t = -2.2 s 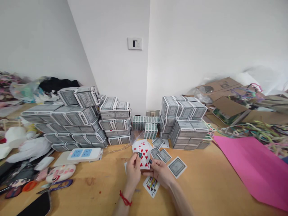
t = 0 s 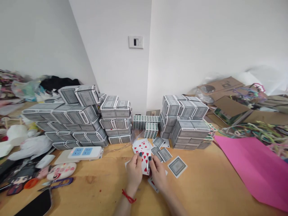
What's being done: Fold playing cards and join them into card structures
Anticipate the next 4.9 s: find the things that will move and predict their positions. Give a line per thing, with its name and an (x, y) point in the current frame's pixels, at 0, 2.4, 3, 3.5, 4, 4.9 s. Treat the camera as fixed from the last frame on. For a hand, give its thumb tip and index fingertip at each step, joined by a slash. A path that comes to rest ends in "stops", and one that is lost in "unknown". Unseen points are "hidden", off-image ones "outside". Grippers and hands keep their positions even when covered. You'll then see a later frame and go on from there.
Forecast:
folded seven of hearts playing card: (145, 163) (157, 161) (155, 162) (153, 163) (153, 164) (151, 165)
black smartphone: (37, 206) outside outside stops
left hand: (141, 157)/(143, 161) outside (132, 179)/(125, 163) (149, 159)/(151, 158) (148, 159)/(149, 163) (146, 160)/(148, 157)
right hand: (151, 159)/(150, 164) (162, 158)/(159, 158) (160, 158)/(157, 159) (158, 159)/(156, 156) (157, 158)/(157, 157) (157, 160)/(157, 161)

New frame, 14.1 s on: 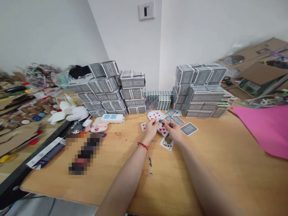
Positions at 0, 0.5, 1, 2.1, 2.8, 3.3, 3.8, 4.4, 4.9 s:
folded seven of hearts playing card: (162, 129) (163, 130) (164, 123) (161, 126) stops
right hand: (164, 124)/(164, 126) (164, 125)/(164, 126) (168, 122)/(169, 122) (166, 123)/(165, 126) (168, 123)/(167, 127) (169, 122)/(166, 125) (169, 122)/(165, 123) (170, 122)/(166, 121) (168, 122)/(164, 121)

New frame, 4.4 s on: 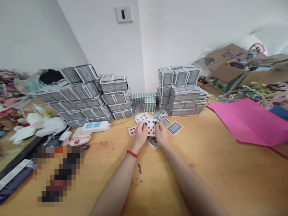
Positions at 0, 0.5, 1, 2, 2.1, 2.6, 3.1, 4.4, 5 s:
left hand: (146, 126)/(148, 124) (144, 125)/(146, 123) (148, 125)/(149, 122) (146, 123)/(147, 121) (145, 123)/(146, 121) (145, 124)/(146, 121) (144, 124)/(145, 121) (146, 125)/(147, 122) (144, 121)/(144, 118)
right hand: (157, 124)/(153, 123) (155, 125)/(151, 124) (158, 125)/(155, 124) (154, 122)/(153, 119) (153, 122)/(152, 120) (153, 122)/(152, 120) (152, 122)/(152, 119) (155, 123)/(154, 122) (153, 119)/(152, 116)

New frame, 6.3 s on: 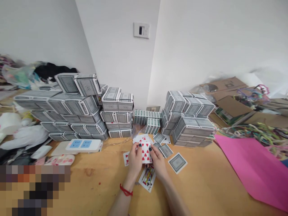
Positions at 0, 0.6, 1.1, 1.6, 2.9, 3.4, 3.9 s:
right hand: (150, 150)/(149, 143) (154, 150)/(153, 148) (154, 149)/(152, 148) (154, 150)/(151, 147) stops

